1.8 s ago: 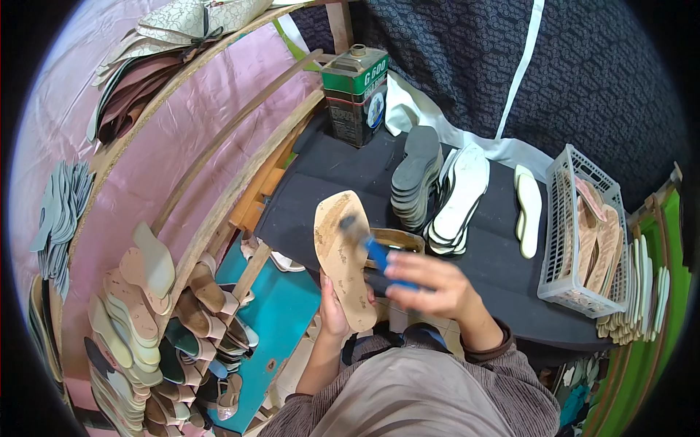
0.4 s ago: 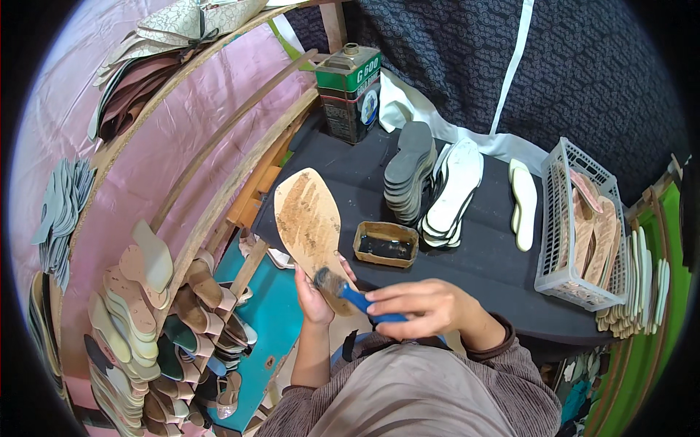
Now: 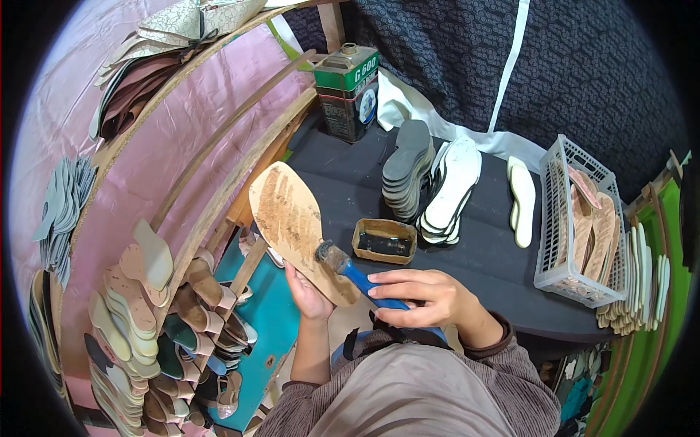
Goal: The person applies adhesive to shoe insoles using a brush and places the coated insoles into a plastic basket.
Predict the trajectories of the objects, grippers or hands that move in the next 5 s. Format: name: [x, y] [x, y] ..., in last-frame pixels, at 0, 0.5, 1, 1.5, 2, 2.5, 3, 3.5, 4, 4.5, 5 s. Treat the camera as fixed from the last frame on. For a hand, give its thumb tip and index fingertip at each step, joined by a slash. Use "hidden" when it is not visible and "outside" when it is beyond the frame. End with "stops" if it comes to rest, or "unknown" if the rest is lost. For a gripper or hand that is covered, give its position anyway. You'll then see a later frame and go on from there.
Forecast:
blue-handled glue brush: [363, 282] [369, 304] [382, 313] [383, 302] [392, 298] [390, 246] [409, 256] stops
tan and cream insole: [300, 235] [292, 231] [299, 229] [287, 230] [286, 233] [301, 241] [347, 237] [533, 209] [605, 189] [592, 200] [589, 214]
left hand: [280, 258]/[306, 234] [278, 258]/[306, 235] [281, 254]/[311, 231] [277, 254]/[304, 233] [272, 255]/[301, 234] [282, 259]/[313, 237] [330, 268]/[365, 233] [489, 293]/[484, 250] [510, 306]/[514, 290] [506, 316]/[510, 302] [509, 312]/[512, 299]
right hand: [392, 312]/[384, 312] [399, 333]/[393, 327] [410, 335]/[403, 331] [413, 326]/[404, 326] [426, 326]/[420, 319] [403, 268]/[396, 260] [436, 295]/[443, 256] [545, 288]/[571, 248] [600, 205]/[613, 197] [588, 209]/[599, 203] [592, 197]/[601, 188]

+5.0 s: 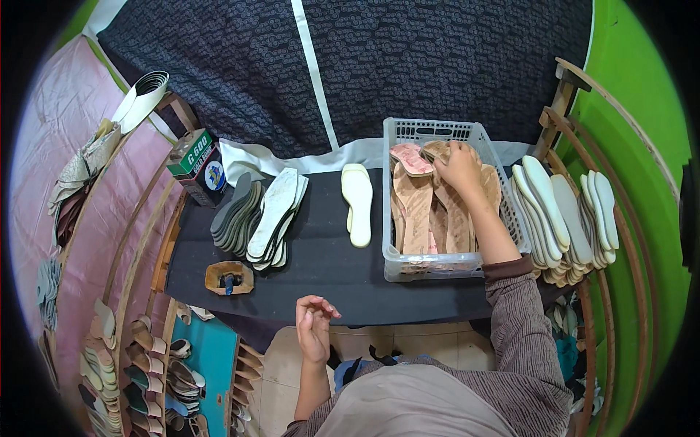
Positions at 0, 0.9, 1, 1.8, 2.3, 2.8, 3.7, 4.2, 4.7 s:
blue-handled glue brush: [230, 283] [230, 283] [230, 283] [231, 284] [232, 284] [233, 279] [187, 285] [188, 283] [195, 269]
tan and cream insole: [359, 204] [360, 195] [364, 195] [193, 261] [174, 291] [184, 290] [201, 285] stops
left hand: [309, 314]/[319, 301] [257, 313]/[270, 304] [252, 315]/[265, 306] [192, 294]/[202, 269] [174, 299]/[187, 289] [169, 305]/[192, 288] [179, 298]/[203, 282] [184, 299]/[207, 285] [183, 300]/[207, 289]
right hand: [440, 161]/[452, 147] [346, 233]/[346, 214] [354, 230]/[364, 208] [223, 278]/[214, 273] [250, 304]/[233, 284] [242, 294]/[231, 287] [205, 309]/[191, 304] [204, 307]/[192, 303] [207, 297]/[197, 290]

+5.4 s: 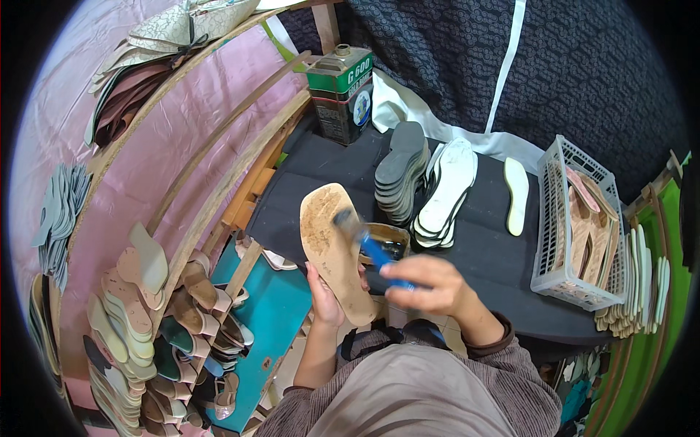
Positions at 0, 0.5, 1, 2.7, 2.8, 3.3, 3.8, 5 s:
blue-handled glue brush: [376, 252] [366, 281] [372, 270] [374, 281] [373, 282] [374, 306] [381, 300] [390, 306]
tan and cream insole: [335, 251] [327, 246] [327, 244] [316, 232] [317, 233] [309, 227] [303, 231] [293, 237]
left hand: [303, 262]/[348, 253] [296, 260]/[341, 248] [289, 260]/[338, 246] [289, 249]/[332, 232] [287, 248]/[331, 230] [277, 247]/[324, 227] [276, 247]/[317, 226] [268, 253]/[306, 229]
right hand: [397, 298]/[394, 293] [397, 315]/[390, 310] [400, 310]/[392, 308] [402, 328]/[391, 327] [402, 327]/[391, 326] [406, 330]/[394, 330] [407, 328]/[398, 323] [413, 331]/[402, 328]

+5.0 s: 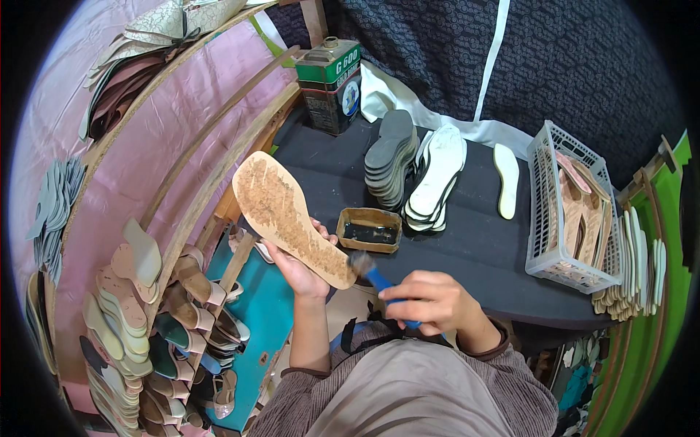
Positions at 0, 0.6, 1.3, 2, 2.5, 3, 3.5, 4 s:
blue-handled glue brush: [384, 286] [396, 241] [409, 241] stops
tan and cream insole: [284, 221] [291, 224] [348, 218] [628, 194] [592, 219] [594, 221] [605, 218] [605, 218]
left hand: [260, 240]/[298, 214] [267, 241]/[303, 216] [331, 251]/[375, 213] [500, 286]/[507, 267] [512, 299]/[519, 292] [520, 291]/[526, 286] [505, 290]/[511, 282] [430, 295]/[438, 279]
right hand: [408, 312]/[397, 308] [408, 253]/[400, 243] [417, 290]/[432, 240] [618, 236]/[629, 228] [597, 198]/[603, 199] [597, 200]/[609, 197] [610, 249]/[618, 240] [485, 201]/[502, 183]

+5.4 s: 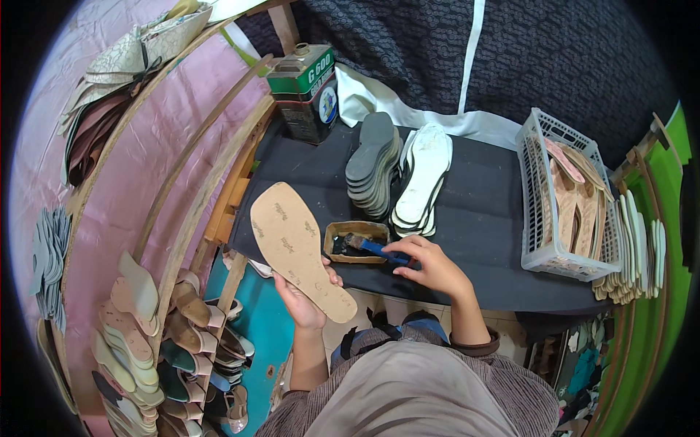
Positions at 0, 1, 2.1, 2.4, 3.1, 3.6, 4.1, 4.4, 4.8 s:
blue-handled glue brush: [381, 249] [383, 247] [348, 232] [353, 230] [351, 242] [346, 269] [353, 260] [351, 275] [350, 299]
tan and cream insole: [296, 251] [294, 254] [321, 255] [319, 258] [312, 260] [310, 258] [309, 255] [310, 255] [305, 254]
left hand: [269, 272]/[308, 249] [272, 271]/[308, 254] [290, 268]/[331, 252] [293, 270]/[334, 259] [286, 272]/[324, 258] [282, 271]/[322, 256] [278, 270]/[321, 253] [281, 271]/[322, 255] [278, 271]/[315, 251]
right hand: [397, 273]/[388, 249] [396, 256]/[399, 242] [364, 275]/[360, 264] [368, 273]/[363, 262] [374, 284]/[369, 279] [379, 291]/[373, 284] [383, 299]/[377, 294] [387, 303]/[380, 297] [388, 311]/[380, 307]

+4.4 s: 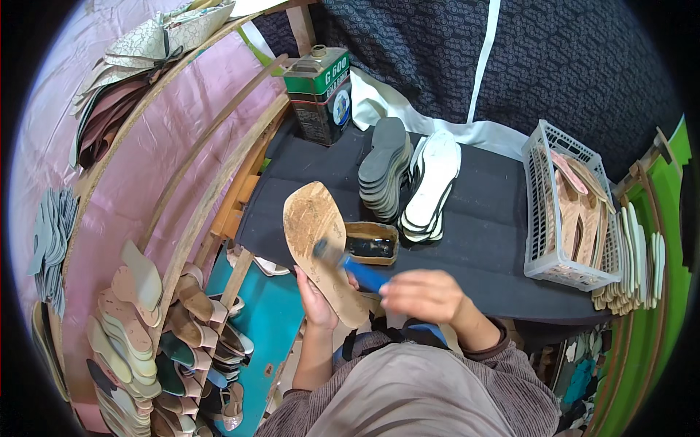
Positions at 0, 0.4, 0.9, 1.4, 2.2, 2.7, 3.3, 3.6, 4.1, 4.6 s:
blue-handled glue brush: [363, 273] [360, 296] [370, 274] [366, 287] [379, 295] [389, 296] [378, 274] [382, 310] [393, 250] [389, 252]
tan and cream insole: [322, 252] [316, 251] [306, 248] [292, 237] [279, 234] [267, 235] [314, 232] [301, 234] [292, 242] [319, 232]
left hand: [291, 268]/[332, 253] [287, 267]/[325, 250] [276, 266]/[303, 244] [268, 260]/[303, 234] [257, 254]/[291, 227] [246, 254]/[282, 226] [279, 249]/[314, 226] [274, 250]/[312, 230] [269, 255]/[303, 236] [294, 255]/[330, 230]
right hand: [397, 301]/[391, 295] [398, 310]/[390, 305] [397, 307]/[392, 299] [398, 321]/[393, 314] [408, 329]/[404, 323] [414, 328]/[414, 322] [412, 308]/[405, 302] [413, 326]/[407, 322] [408, 264]/[399, 254] [403, 285]/[401, 263]

